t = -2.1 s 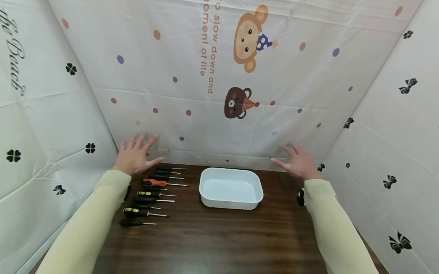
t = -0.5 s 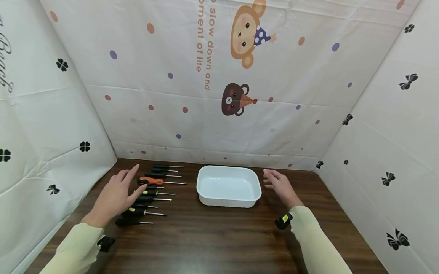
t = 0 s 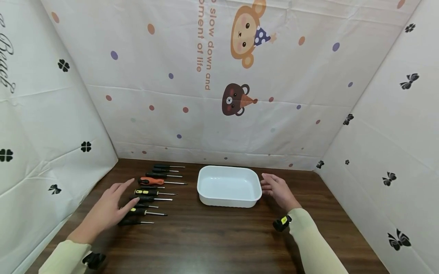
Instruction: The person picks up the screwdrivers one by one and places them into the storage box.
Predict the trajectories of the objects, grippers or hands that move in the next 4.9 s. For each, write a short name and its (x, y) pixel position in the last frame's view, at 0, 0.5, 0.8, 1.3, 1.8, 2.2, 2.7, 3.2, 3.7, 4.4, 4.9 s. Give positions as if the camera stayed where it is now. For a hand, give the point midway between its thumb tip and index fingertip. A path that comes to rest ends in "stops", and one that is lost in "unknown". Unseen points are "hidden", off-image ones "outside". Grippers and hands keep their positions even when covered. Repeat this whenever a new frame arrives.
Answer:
small black screwdriver: (133, 222) (133, 222) (133, 222) (133, 222) (133, 222) (133, 222) (133, 222) (133, 222) (133, 222) (141, 213) (151, 202)
left hand: (134, 191) (131, 203) (129, 210) (129, 213) (125, 218) (124, 222) (126, 224) (125, 227) (125, 226) (133, 215) (144, 204)
right hand: (265, 176) (261, 181) stops

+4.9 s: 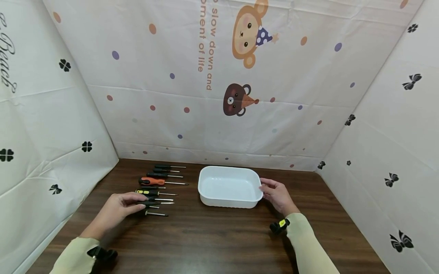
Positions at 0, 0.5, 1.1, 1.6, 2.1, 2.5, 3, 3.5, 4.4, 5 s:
small black screwdriver: (152, 202) (163, 196) (174, 190) (182, 183) (190, 177) (199, 175) (207, 174) (215, 172) (221, 173) (222, 175)
left hand: (145, 204) (155, 196) (168, 191) (178, 185) (187, 178) (196, 176) (203, 175) (212, 173) (219, 175) (221, 176)

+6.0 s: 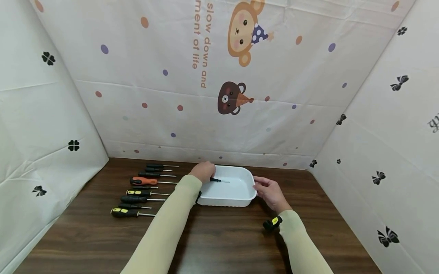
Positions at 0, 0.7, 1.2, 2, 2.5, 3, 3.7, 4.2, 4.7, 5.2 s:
left hand: (210, 179) (209, 179) (209, 178) (207, 182) (202, 188) (191, 193) (176, 198) (162, 199) (145, 199) (130, 201)

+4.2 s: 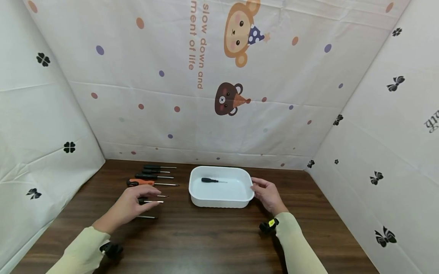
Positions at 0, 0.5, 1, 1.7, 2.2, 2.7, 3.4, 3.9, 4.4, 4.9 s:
black and yellow screwdriver: (137, 216) (137, 216) (137, 216) (137, 216) (137, 216) (128, 218) (128, 220) (128, 220) (130, 216) (144, 207)
left hand: (159, 201) (142, 201) (127, 203) (123, 212) (121, 214) (120, 216) (119, 221) (120, 218) (124, 211) (133, 203)

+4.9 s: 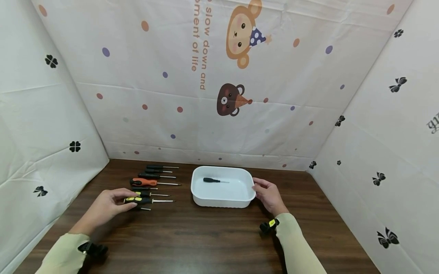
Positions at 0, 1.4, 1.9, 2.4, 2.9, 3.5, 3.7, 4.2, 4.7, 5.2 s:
black and yellow screwdriver: (148, 200) (173, 185) (183, 180) (192, 176) (200, 176) (207, 177) (210, 177) (213, 177) (216, 180) (217, 181)
left hand: (136, 202) (164, 187) (174, 181) (185, 177) (193, 176) (200, 177) (202, 177) (208, 177) (212, 179) (212, 183)

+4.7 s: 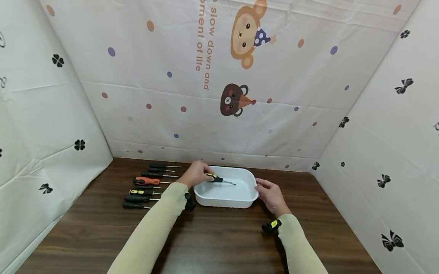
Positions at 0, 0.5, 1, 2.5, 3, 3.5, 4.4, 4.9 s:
left hand: (215, 179) (214, 183) (212, 185) (211, 185) (210, 184) (208, 180) (198, 184) (189, 192)

